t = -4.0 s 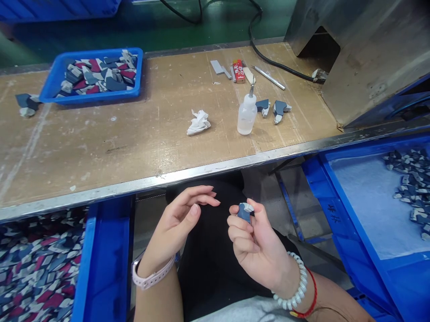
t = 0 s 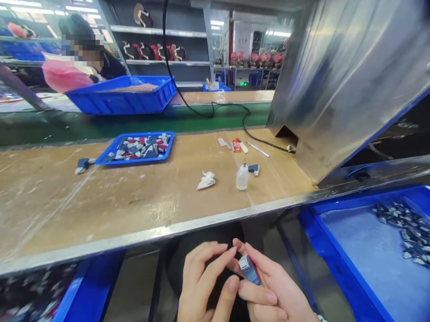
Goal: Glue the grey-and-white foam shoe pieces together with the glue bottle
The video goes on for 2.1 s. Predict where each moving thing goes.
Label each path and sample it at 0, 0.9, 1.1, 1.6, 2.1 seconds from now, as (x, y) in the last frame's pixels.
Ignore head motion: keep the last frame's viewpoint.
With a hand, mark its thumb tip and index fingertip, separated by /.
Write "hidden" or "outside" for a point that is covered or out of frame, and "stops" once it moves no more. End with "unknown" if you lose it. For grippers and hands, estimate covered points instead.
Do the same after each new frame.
grey-and-white foam shoe piece with maroon side: (249, 270) (242, 286) (242, 281) (236, 281) (226, 286)
left hand: (230, 278)/(235, 260) (215, 271)/(230, 271) (217, 271)/(230, 270) (257, 318)/(239, 257) (217, 288)/(222, 275)
right hand: (249, 246)/(237, 249) (234, 269)/(235, 264) (236, 260)/(232, 265) (230, 256)/(226, 276) (233, 282)/(220, 265)

